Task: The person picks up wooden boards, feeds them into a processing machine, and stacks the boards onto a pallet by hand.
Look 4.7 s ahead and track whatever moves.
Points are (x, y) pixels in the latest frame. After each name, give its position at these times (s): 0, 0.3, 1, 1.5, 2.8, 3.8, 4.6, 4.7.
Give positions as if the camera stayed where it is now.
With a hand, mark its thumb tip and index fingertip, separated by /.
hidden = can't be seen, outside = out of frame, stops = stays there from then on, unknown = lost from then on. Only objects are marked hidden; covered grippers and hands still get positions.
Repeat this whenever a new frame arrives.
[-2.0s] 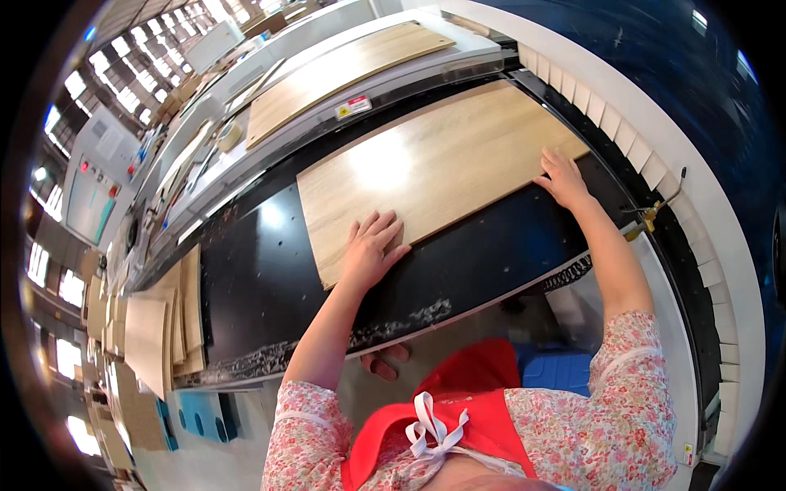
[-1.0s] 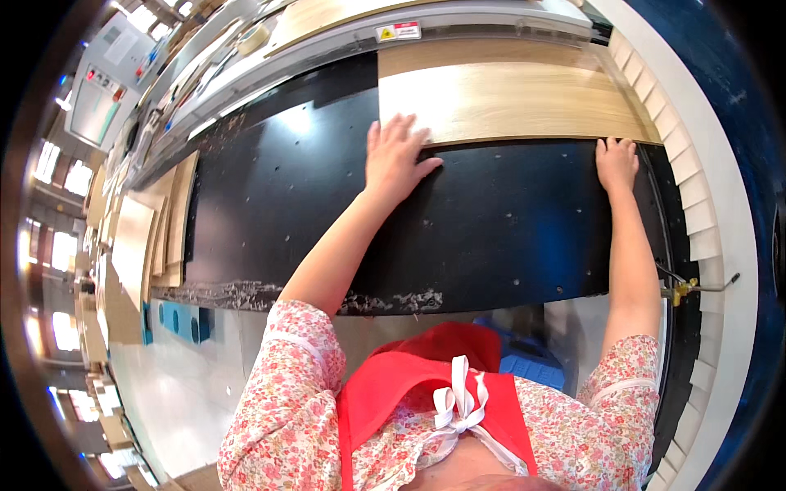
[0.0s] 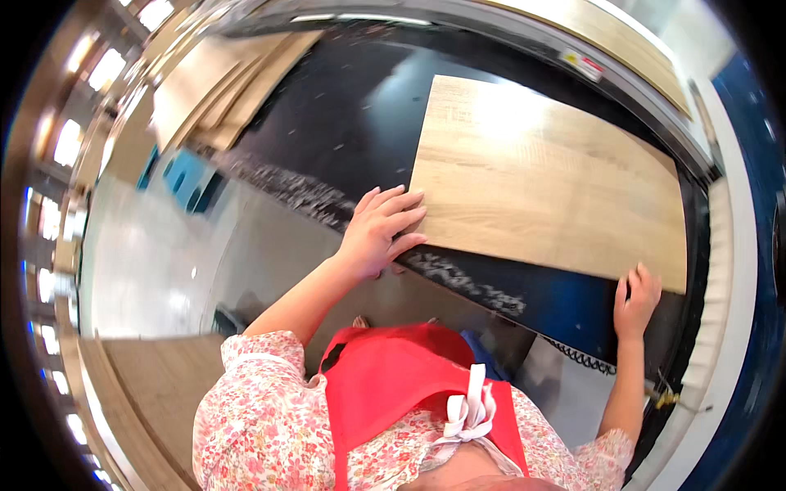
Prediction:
light oak wooden board: (553, 178) (316, 254) (299, 255) (301, 255) (153, 310) (113, 228) (138, 163) (147, 149)
left hand: (415, 237)/(419, 210) (292, 278)/(284, 259) (249, 266)/(279, 265) (288, 214)/(300, 211) (248, 402)/(244, 400) (130, 261)/(127, 263) (161, 177)/(160, 180) (171, 161)/(170, 163)
right hand: (624, 281)/(632, 273) (539, 322)/(547, 315) (517, 329)/(530, 314) (500, 315)/(474, 300) (169, 297)/(171, 297) (161, 200)/(166, 209) (248, 200)/(251, 204) (235, 207)/(239, 209)

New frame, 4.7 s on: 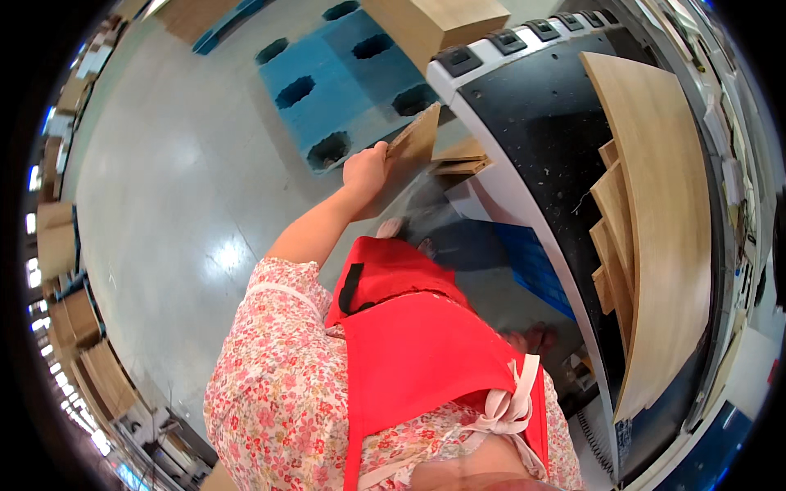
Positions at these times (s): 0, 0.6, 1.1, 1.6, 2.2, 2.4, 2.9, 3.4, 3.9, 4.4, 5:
light oak wooden board: (405, 160) (423, 162) (435, 163) (442, 173) (431, 187) stops
light oak wooden board: (666, 221) (666, 221) (666, 221) (666, 221) (666, 221) (641, 219) (628, 264) (637, 359) (647, 391) (660, 396) (671, 395)
left hand: (392, 158)/(380, 154) (455, 119)/(450, 120) (467, 166)/(469, 172) (440, 193)/(443, 206) (437, 179)/(433, 193) (396, 193)/(395, 192) (535, 165)/(587, 157) (594, 379)/(623, 386) (618, 426)/(631, 423) (638, 423)/(652, 417) (661, 418)/(671, 413)
right hand: (511, 333)/(509, 332) (444, 416)/(444, 415) (463, 355)/(464, 352) (495, 304)/(501, 293) (578, 289)/(599, 289) (616, 323)/(636, 320) (603, 378)/(611, 376) (598, 437)/(611, 434) (625, 440)/(629, 437) (645, 436)/(650, 433) (662, 431)/(665, 429)

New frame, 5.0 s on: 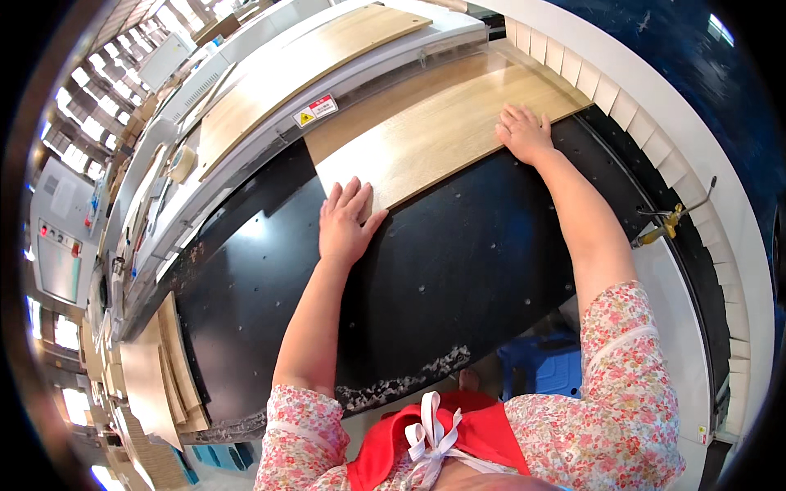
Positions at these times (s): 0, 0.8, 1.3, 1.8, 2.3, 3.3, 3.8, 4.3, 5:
light oak wooden board: (436, 129) (357, 163) (371, 150) (431, 135) (430, 118) hidden hidden hidden hidden
left hand: (379, 216)/(365, 188) (360, 209)/(326, 181) (356, 212)/(322, 183) (361, 218)/(331, 196) (385, 226)/(344, 204) outside outside outside outside
right hand: (499, 129)/(504, 114) (508, 122)/(532, 111) (513, 134)/(519, 121) (499, 135)/(509, 127) (515, 122)/(530, 114) (330, 467)/(325, 464) (283, 473)/(282, 469) (245, 486)/(243, 482) (240, 470)/(242, 464)

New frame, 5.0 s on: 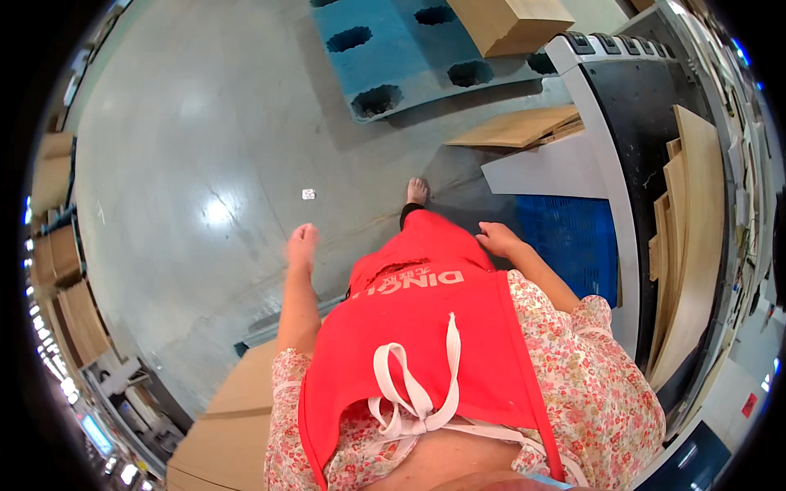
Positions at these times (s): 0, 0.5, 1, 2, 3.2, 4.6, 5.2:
light oak wooden board: (513, 129) (513, 129) (513, 129) (512, 129) (536, 144) stops
light oak wooden board: (534, 7) (534, 7) (534, 7) (534, 7) (534, 7) outside outside
left hand: (307, 229)/(308, 230) (304, 214)/(306, 219) (279, 121)/(279, 128) (399, 29)/(401, 25) (407, 18)/(409, 17) (395, 8)/(399, 6) outside
right hand: (474, 237)/(477, 229) (466, 179)/(472, 175) (510, 169)/(513, 179) (536, 124)/(535, 134) (479, 56)/(495, 60) (488, 22)/(485, 33) (460, 2)/(455, 10)

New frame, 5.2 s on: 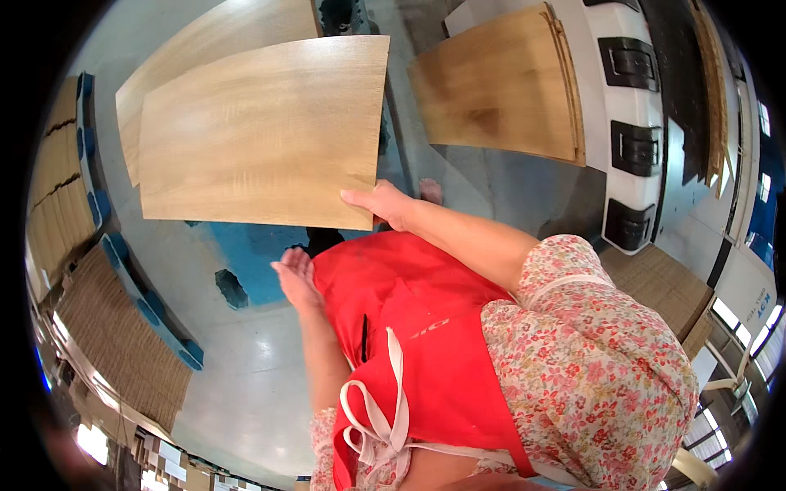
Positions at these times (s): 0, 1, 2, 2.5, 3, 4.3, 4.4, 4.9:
light oak wooden board: (264, 133) (333, 127) (751, 189) (730, 112) (739, 103) stops
light oak wooden board: (209, 43) (209, 43) (209, 43) (209, 43) (209, 43) (211, 88) (212, 89) (217, 104)
left hand: (271, 263)/(291, 247) (224, 230)/(237, 202) (694, 208)/(681, 200) (592, 244)/(589, 215) (363, 247)/(350, 236) (322, 282)/(317, 277) (322, 280)/(317, 276) (327, 278)/(322, 273)
right hand: (342, 198)/(341, 193) (481, 248)/(460, 200) (712, 247)/(718, 233) (717, 123)/(718, 111) outside (286, 138)/(289, 106) (289, 144)/(290, 112) (305, 126)/(309, 125)

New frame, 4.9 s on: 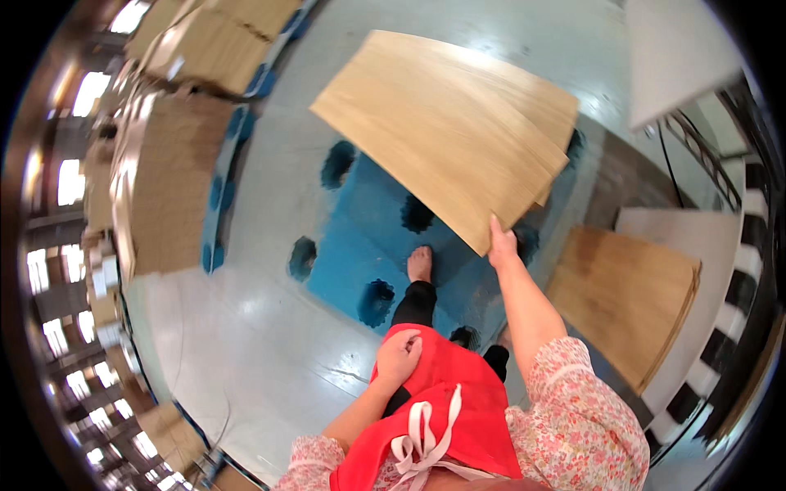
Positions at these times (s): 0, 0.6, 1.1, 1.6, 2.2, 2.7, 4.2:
light oak wooden board: (442, 133) (481, 200) (436, 197) (440, 174) (571, 163) (663, 287) (759, 359)
left hand: (417, 341)/(415, 334) (455, 292)/(470, 268) (449, 309)/(457, 304) (447, 299)/(443, 296) (434, 213)/(468, 197) (404, 229)/(438, 198) (647, 415)/(656, 408)
right hand: (490, 216)/(488, 215) (543, 318)/(538, 308) (526, 334)/(516, 302) (512, 342)/(519, 308) (633, 337)/(637, 284) unknown

